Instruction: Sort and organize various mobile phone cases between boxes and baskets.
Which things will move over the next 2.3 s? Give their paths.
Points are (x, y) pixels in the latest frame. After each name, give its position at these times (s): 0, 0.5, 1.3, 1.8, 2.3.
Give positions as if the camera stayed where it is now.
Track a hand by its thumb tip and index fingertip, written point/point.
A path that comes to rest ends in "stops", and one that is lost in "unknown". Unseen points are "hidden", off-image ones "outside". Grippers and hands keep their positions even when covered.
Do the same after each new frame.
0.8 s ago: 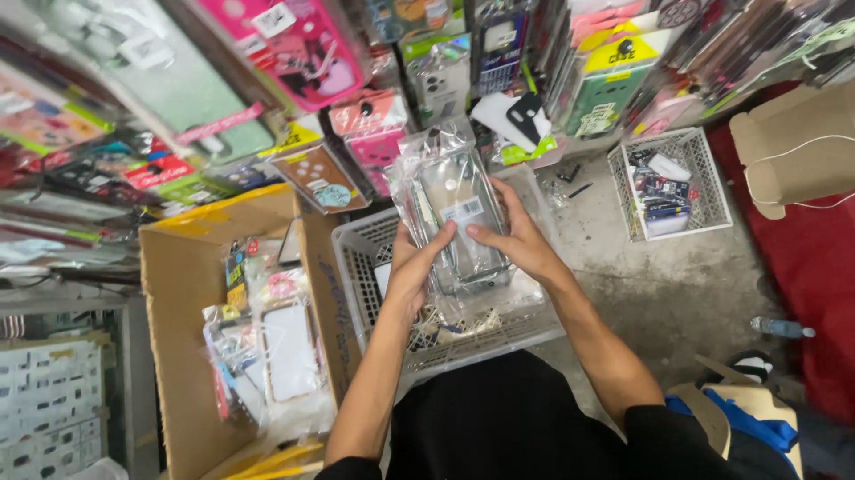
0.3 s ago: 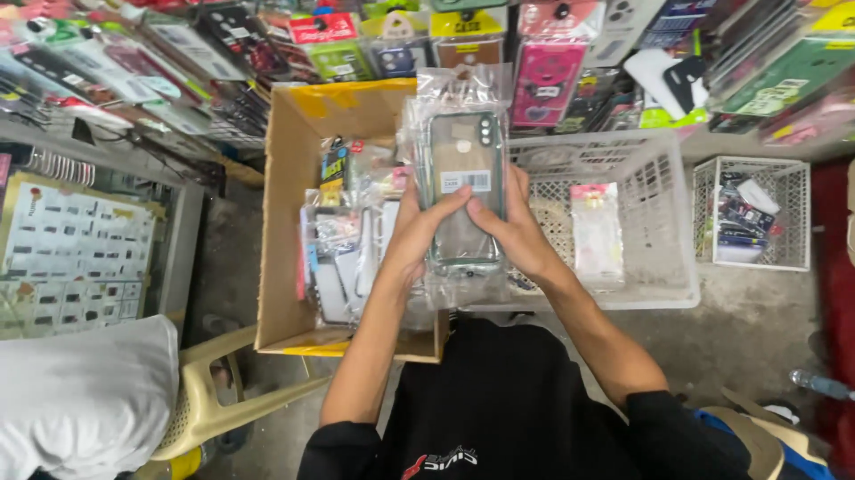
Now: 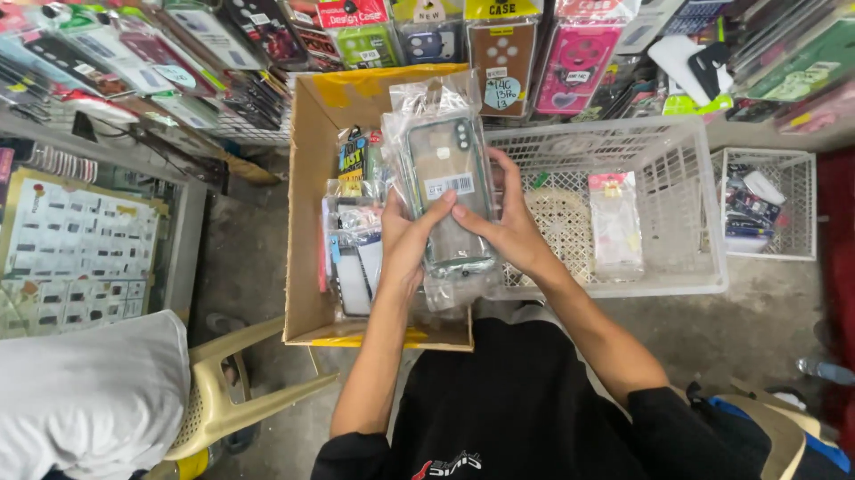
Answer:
stack of plastic-wrapped phone cases: (444, 191) (474, 196) (516, 176) (489, 177) (487, 177)
left hand: (452, 196)/(424, 170) (461, 204)/(429, 157) (502, 184)/(475, 150) (472, 174)/(457, 157) (433, 181)/(455, 163)
right hand: (454, 211)/(486, 149) (518, 186)/(511, 165) (556, 191)/(550, 158) (543, 192)/(524, 161) (522, 216)/(535, 170)

